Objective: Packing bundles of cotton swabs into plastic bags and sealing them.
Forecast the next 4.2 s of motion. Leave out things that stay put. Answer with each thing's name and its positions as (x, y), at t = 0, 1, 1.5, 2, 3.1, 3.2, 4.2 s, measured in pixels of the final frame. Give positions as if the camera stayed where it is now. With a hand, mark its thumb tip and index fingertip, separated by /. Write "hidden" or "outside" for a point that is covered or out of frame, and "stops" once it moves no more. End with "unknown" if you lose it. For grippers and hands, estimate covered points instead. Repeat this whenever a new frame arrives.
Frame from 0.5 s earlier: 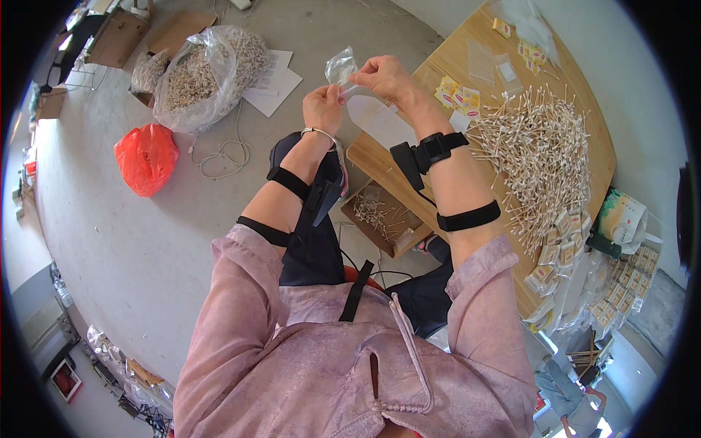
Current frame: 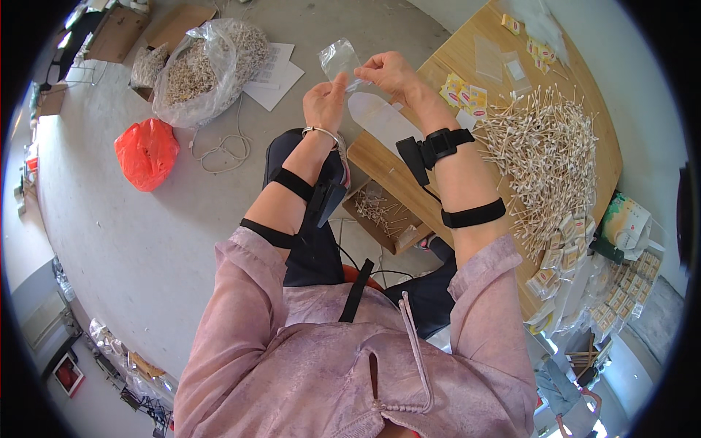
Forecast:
small clear plastic bag: (340, 61) (335, 75) (337, 68) (336, 72) (333, 70) (332, 70) (344, 89)
left hand: (338, 81)/(342, 93) (343, 92)/(343, 105) (344, 90)/(341, 98) (341, 91)/(344, 102) (342, 92)/(345, 100) (343, 92)/(345, 100) (352, 109)/(352, 118)
right hand: (353, 73)/(360, 75) (356, 82)/(361, 86) (357, 80)/(360, 82) (357, 81)/(361, 83) (357, 84)/(360, 83) (357, 84)/(361, 83) (370, 95)/(376, 97)

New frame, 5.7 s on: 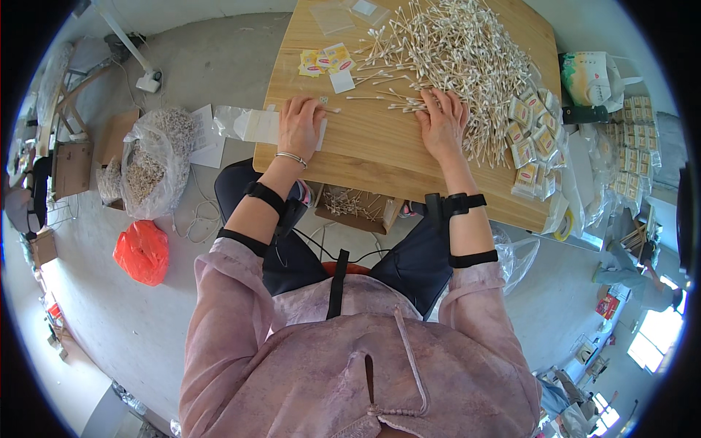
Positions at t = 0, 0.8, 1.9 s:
cotton swab: (330, 109) (352, 139) (349, 136)
left hand: (322, 113)/(320, 103) (344, 141)/(342, 134) (341, 140)/(339, 133)
right hand: (419, 114)/(423, 93) (367, 62)/(370, 60) (423, 69)/(425, 70)

